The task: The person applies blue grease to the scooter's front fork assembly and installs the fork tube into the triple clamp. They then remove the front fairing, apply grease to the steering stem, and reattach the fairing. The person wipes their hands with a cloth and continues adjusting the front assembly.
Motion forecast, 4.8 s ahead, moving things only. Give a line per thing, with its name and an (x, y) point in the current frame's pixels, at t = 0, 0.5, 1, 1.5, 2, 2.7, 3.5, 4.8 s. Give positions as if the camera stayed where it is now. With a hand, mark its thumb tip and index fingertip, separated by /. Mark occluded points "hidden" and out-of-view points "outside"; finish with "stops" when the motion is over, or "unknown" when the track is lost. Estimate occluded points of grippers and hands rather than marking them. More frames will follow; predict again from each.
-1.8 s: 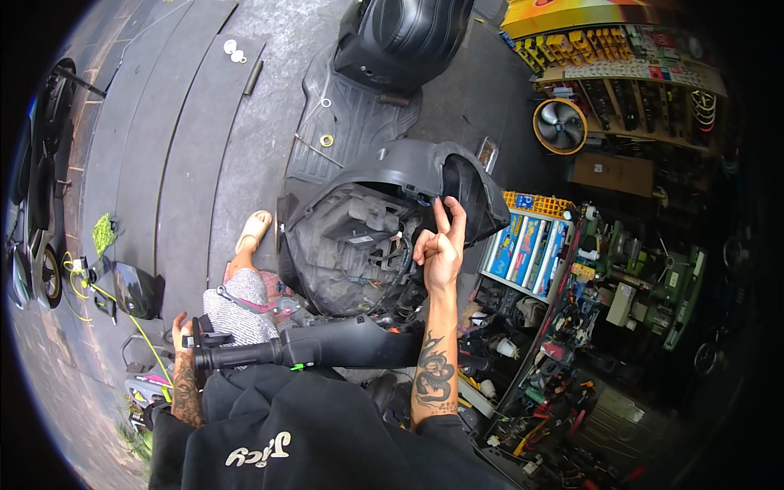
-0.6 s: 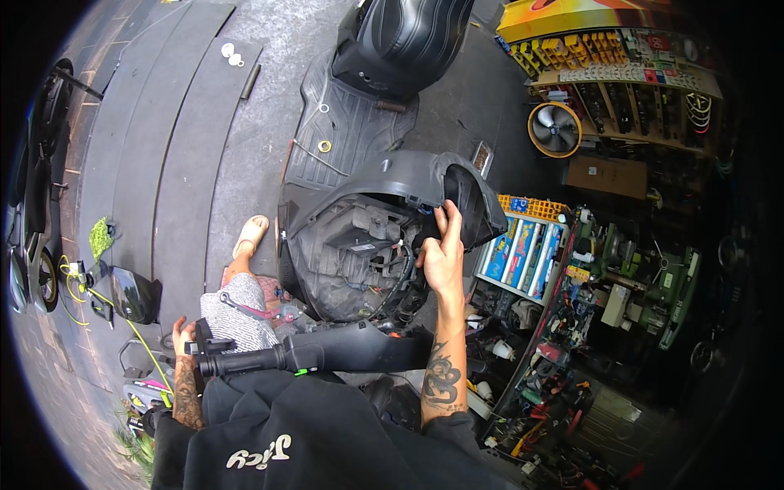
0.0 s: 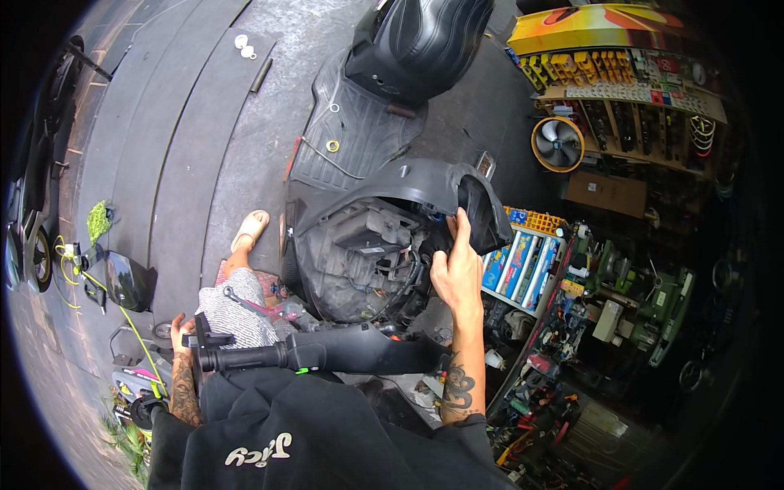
left hand: (190, 322)/(182, 311) (191, 320)/(183, 309) (181, 316)/(175, 307) (173, 312)/(169, 304) (174, 311)/(168, 304) (176, 309)/(169, 302) (172, 300)/(166, 291) (179, 300)/(169, 291)
right hand: (445, 254)/(465, 209) (452, 253)/(462, 210) (445, 252)/(454, 213) (441, 245)/(446, 202) (441, 245)/(446, 202) (444, 246)/(453, 204) (435, 245)/(451, 205) (420, 252)/(451, 208)

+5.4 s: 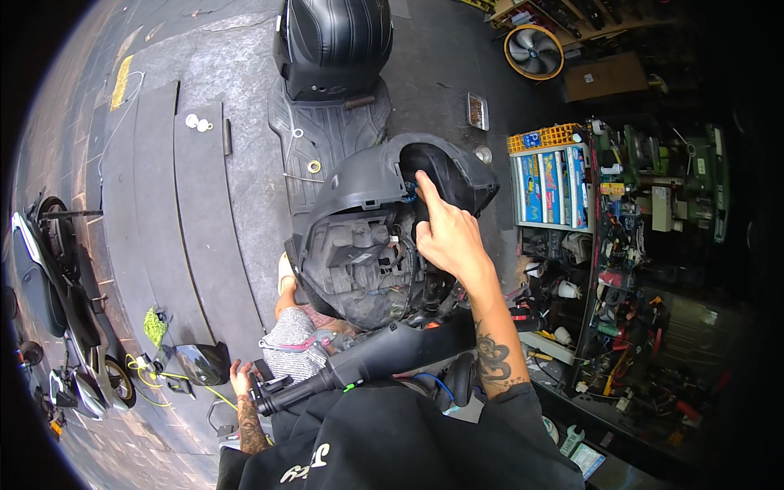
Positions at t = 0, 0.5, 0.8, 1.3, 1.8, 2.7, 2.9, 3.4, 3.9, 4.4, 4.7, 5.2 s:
right hand: (432, 228)/(428, 175) (426, 216)/(418, 167) (416, 226)/(407, 174) (425, 216)/(420, 166) (428, 222)/(416, 176) (432, 227)/(418, 183) (422, 219)/(411, 176) (423, 229)/(411, 181) (430, 230)/(419, 182) (429, 222)/(417, 178) (432, 217)/(417, 176) (437, 217)/(420, 180)

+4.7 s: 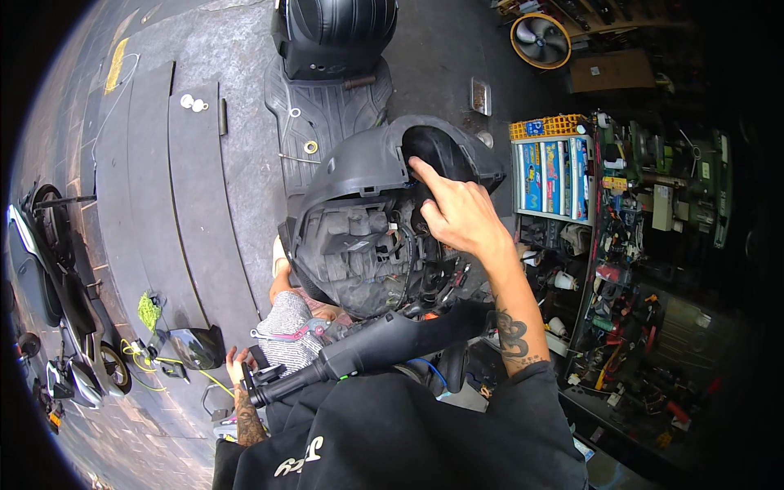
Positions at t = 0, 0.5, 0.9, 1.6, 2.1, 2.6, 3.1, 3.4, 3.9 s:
right hand: (433, 205)/(418, 161) (438, 205)/(422, 165) (430, 205)/(415, 159) (427, 209)/(416, 163) (423, 205)/(414, 163) (428, 174)/(419, 154) (426, 185)/(423, 155) (429, 188)/(419, 156) (431, 194)/(418, 165)

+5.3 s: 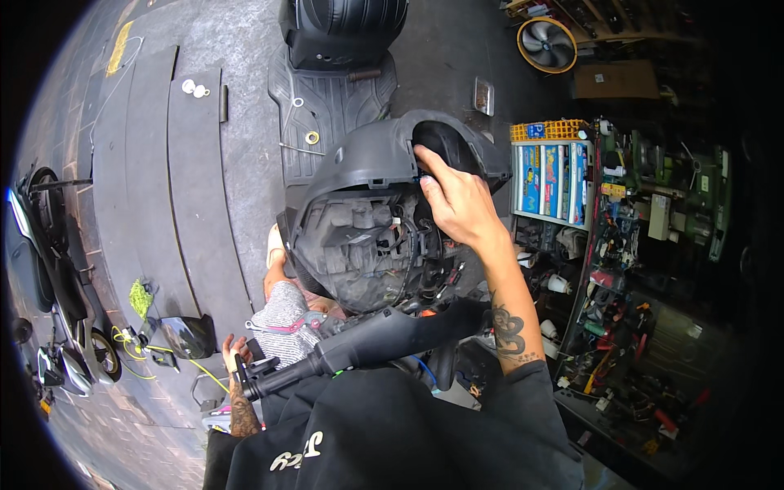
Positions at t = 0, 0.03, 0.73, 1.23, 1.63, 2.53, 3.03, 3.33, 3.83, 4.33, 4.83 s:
front fork assembly with carbon fender and wheel: hidden hidden hidden hidden (370, 310) (370, 310) (370, 310) (370, 310) (370, 310) (362, 291) (352, 277)
left hand: (240, 340)/(230, 334) (239, 340)/(229, 334) (238, 337)/(227, 332) (231, 334)/(221, 328) (227, 325)/(218, 315) (298, 343)/(289, 327) (269, 365)/(260, 355) (283, 355)/(272, 346) (304, 270)/(297, 258) (324, 263)/(319, 256) (335, 255)/(325, 247)
right hand: (430, 180)/(427, 148) (431, 181)/(427, 149) (438, 196)/(439, 163) (497, 204)/(465, 178) (535, 374)/(534, 332) (432, 388)/(427, 383) (437, 350)/(441, 333) (420, 308)/(418, 295) (389, 254)/(385, 242) (389, 252)/(390, 232) (382, 247)/(392, 220)

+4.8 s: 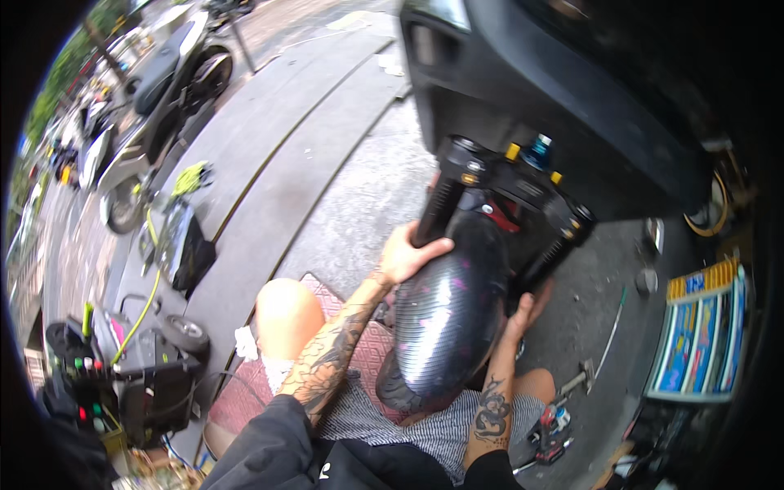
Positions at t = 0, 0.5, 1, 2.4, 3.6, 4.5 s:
white wiping cloth: (246, 343) (246, 343) (257, 340) (304, 313) (294, 307) (280, 333)
front fork assembly with carbon fender and wheel: (454, 298) (444, 314) stops
left hand: (448, 245)/(438, 235) (402, 238)/(373, 221) (249, 344)/(243, 346) (277, 353)/(297, 326) (269, 324)/(286, 310) (247, 317)/(266, 302)
right hand: (527, 295)/(551, 276) (548, 282)/(555, 261) (561, 308)/(571, 295) (352, 404)/(340, 307) (422, 366)/(362, 305) (360, 304)/(319, 285)

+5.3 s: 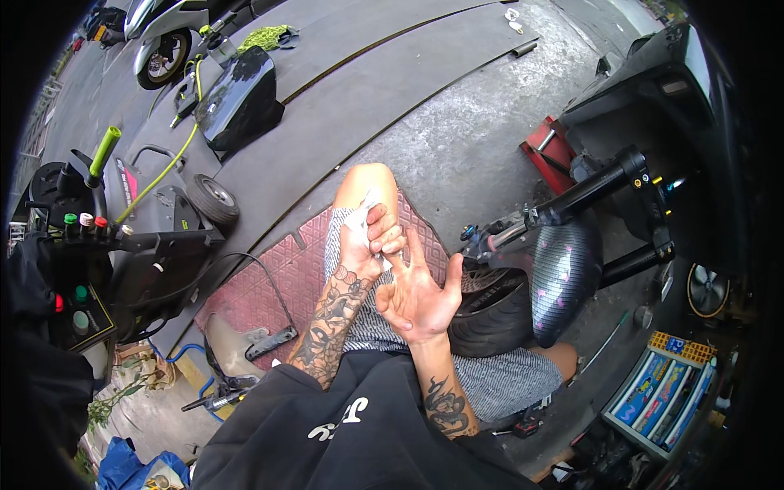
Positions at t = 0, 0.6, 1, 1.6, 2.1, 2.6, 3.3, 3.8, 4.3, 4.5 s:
white wiping cloth: (364, 223) (409, 207) (433, 236) (347, 194) (433, 223) (468, 279) (459, 329) (408, 266) (415, 293) (418, 300)
left hand: (364, 193)/(363, 222) (387, 201)/(411, 193) (416, 253)/(426, 230) (339, 192)/(364, 186) (426, 230)/(445, 214) (458, 279)/(474, 264) (464, 305)/(475, 292) (390, 258)/(416, 237) (396, 306)/(414, 259) (408, 319)/(421, 280)
right hand: (463, 254)/(409, 223) (517, 311)/(492, 226) (491, 347)/(488, 237) (388, 330)/(417, 253) (453, 359)/(525, 295) (468, 384)/(493, 324) (475, 396)/(494, 363) (544, 393)/(518, 293) (434, 408)/(436, 354) (430, 387)/(434, 340)

